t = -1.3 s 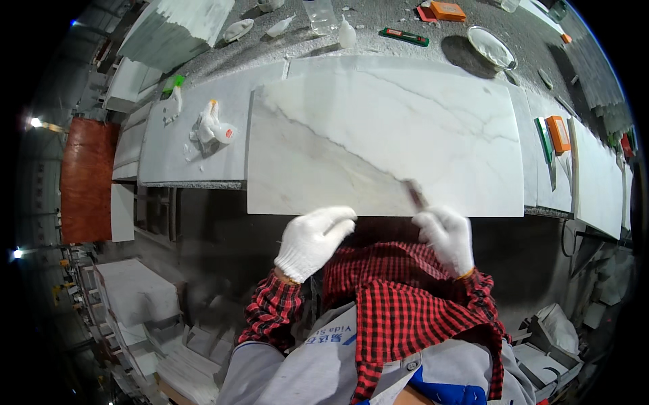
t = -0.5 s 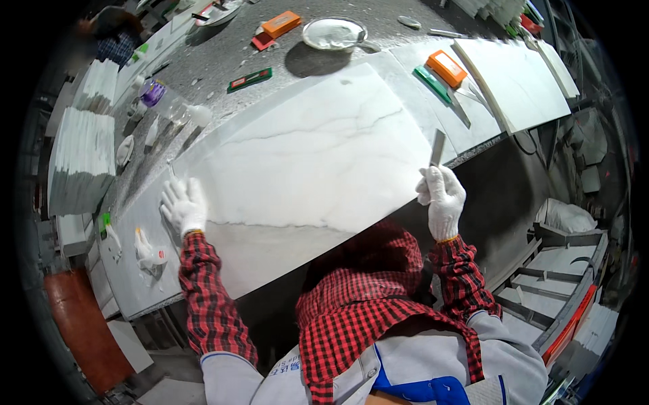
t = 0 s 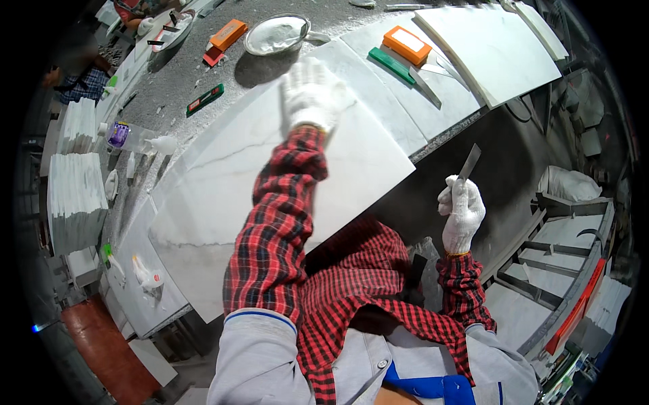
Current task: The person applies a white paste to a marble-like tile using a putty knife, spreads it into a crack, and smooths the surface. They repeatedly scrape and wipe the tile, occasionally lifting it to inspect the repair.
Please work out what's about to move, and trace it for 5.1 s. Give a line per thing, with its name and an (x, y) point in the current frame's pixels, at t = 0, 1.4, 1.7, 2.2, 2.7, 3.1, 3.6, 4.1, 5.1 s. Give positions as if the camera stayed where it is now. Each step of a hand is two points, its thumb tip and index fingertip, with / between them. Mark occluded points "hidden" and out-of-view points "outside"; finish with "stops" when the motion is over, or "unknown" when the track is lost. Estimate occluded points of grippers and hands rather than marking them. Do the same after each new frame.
thin metal scraper blade: (469, 164) (319, 183) (257, 210) (222, 239) (217, 217) (239, 163) (282, 86) hidden hidden
left hand: (340, 83)/(321, 60) (204, 300)/(189, 299) (205, 299)/(191, 297) (207, 299)/(192, 297) (207, 299)/(194, 298) (208, 300)/(194, 299) (198, 293)/(189, 295) (203, 294)/(192, 295) (204, 290)/(194, 292)
right hand: (459, 180)/(448, 179) (339, 197)/(339, 191) (277, 214)/(271, 202) (245, 246)/(241, 240) (238, 223)/(229, 215) (261, 297)/(253, 298) (296, 87)/(291, 84) (300, 38)/(295, 39) (294, 28)/(298, 35)

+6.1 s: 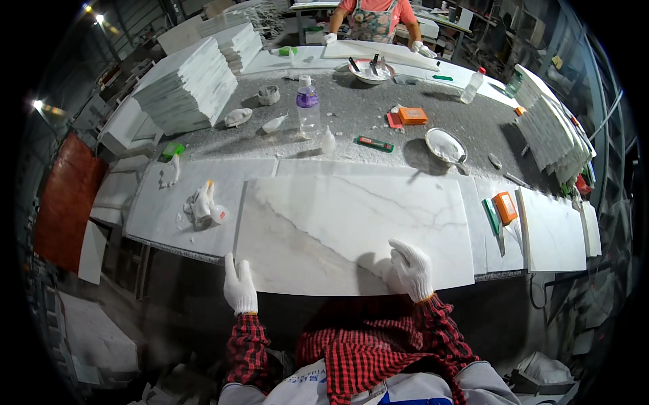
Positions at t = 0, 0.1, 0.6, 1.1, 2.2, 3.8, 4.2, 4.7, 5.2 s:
white veined marble tile: (355, 233) (355, 236) (354, 240) (352, 259) (351, 260) (368, 260) (364, 256) (376, 248) (417, 163)
left hand: (241, 264)/(229, 258) (241, 272)/(230, 266) (246, 267)/(245, 275) (242, 280)/(247, 287) (235, 278)/(238, 281) (230, 277)/(230, 277) (246, 264)/(229, 252) (339, 209)/(316, 214) (297, 173)/(310, 169)
right hand: (398, 254)/(397, 241) (417, 262)/(419, 248) (459, 256)/(473, 249) (441, 284)/(459, 265) (454, 266)/(473, 246) (391, 322)/(392, 319) (398, 312)/(387, 317) (397, 305)/(387, 307) (577, 180)/(580, 156)

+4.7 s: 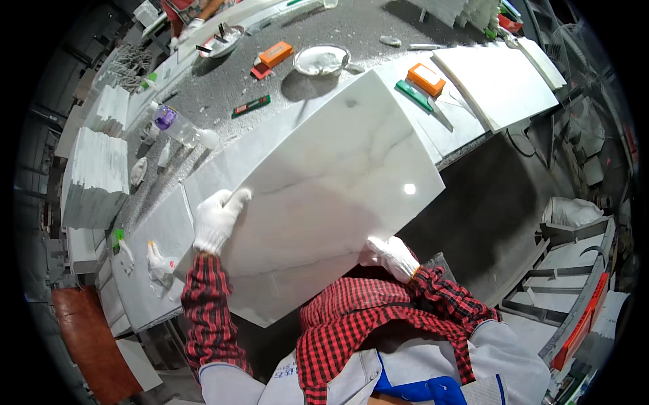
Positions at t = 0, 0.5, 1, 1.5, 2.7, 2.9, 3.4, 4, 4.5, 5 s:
white veined marble tile: (314, 197) (278, 103) (298, 178) (304, 202) (315, 210) (299, 220) (297, 223) (298, 224) (291, 226) (291, 226)
left hand: (244, 191)/(233, 208) (144, 216)/(165, 194) (352, 246)/(369, 248) (351, 249)/(377, 258) (232, 274)/(205, 274) (241, 286)/(213, 290) (247, 291)/(223, 293) stops
right hand: (369, 240)/(363, 246) outside (222, 125)/(226, 116) (245, 165)/(250, 161) (253, 181)/(249, 163) (255, 193)/(246, 170) (278, 214)/(262, 192) (370, 82)/(376, 64) (328, 65)/(340, 51) (345, 54)/(345, 51)

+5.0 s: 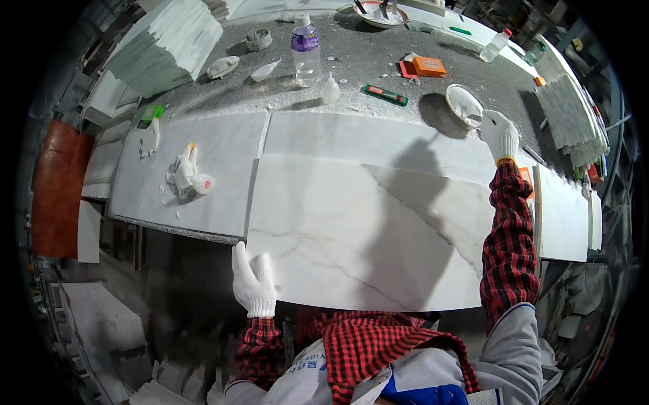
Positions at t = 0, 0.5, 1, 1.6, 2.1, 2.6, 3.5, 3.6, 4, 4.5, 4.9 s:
thin metal scraper blade: (475, 118) (481, 121) (473, 121) (374, 163) (332, 174) (419, 145) (393, 191) (391, 194) (347, 179) (328, 176) (335, 184)
left hand: (262, 257)/(239, 245) (261, 254)/(239, 243) (261, 256)/(239, 245) (263, 255)/(241, 243) (265, 256)/(243, 244) (258, 256)/(240, 246) (283, 176)/(274, 156) stops
right hand: (485, 117)/(484, 113) (482, 124)/(480, 117) (477, 127)/(476, 121) (397, 170)/(392, 161) (355, 179)/(350, 168) (433, 154)/(429, 145) (412, 201)/(411, 189) (409, 203)/(410, 190) (371, 194)/(366, 179) (352, 185)/(347, 177) (363, 189)/(349, 181)

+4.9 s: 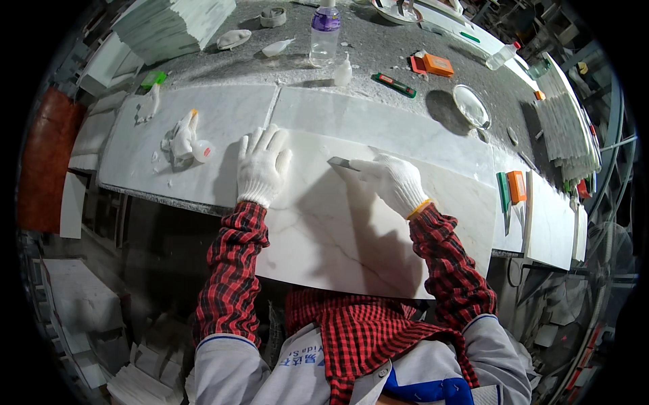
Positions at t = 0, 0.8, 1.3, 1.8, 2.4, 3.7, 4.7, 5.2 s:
thin metal scraper blade: (343, 163) (395, 160) (400, 155) (398, 154) (399, 155) (400, 155) (402, 155) (448, 132)
small squeeze bottle with red label: (201, 151) (201, 151) (194, 149) (293, 172) (303, 169) (304, 167) (204, 140) (206, 140)
left hand: (287, 152)/(282, 132) (218, 168)/(210, 161) (206, 149)/(194, 151) (291, 182)/(280, 170) (298, 174)/(286, 171) (302, 172)/(289, 173) (207, 142)/(195, 138) (235, 171)/(215, 153)
right hand: (367, 172)/(354, 163) (406, 178)/(403, 165) (409, 172)/(412, 160) (408, 172)/(411, 160) (408, 172)/(412, 160) (409, 172)/(412, 160) (410, 172)/(413, 159) (453, 150)/(457, 141)

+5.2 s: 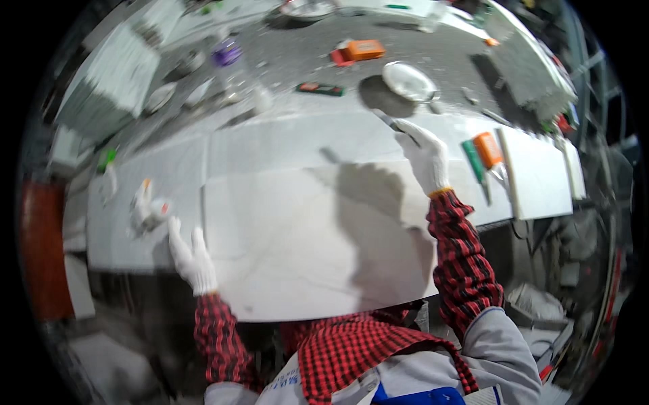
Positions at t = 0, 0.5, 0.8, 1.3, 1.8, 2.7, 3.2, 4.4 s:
thin metal scraper blade: (386, 119) (410, 98) (412, 97) (354, 142) (281, 187) (392, 114) (393, 135) (379, 177)
left hand: (192, 230)/(170, 220) (217, 207)/(207, 188) (217, 205)/(209, 188) (222, 202)/(214, 184) (234, 206)/(226, 182) (277, 205)/(260, 174) (280, 202)/(266, 172) (279, 212)/(257, 175)
right hand: (396, 138)/(399, 126) (418, 109)/(419, 102) (417, 108)/(420, 101) (367, 160)/(366, 146) (301, 199)/(293, 184) (400, 133)/(402, 120) (399, 139)/(399, 133) (383, 185)/(385, 173)

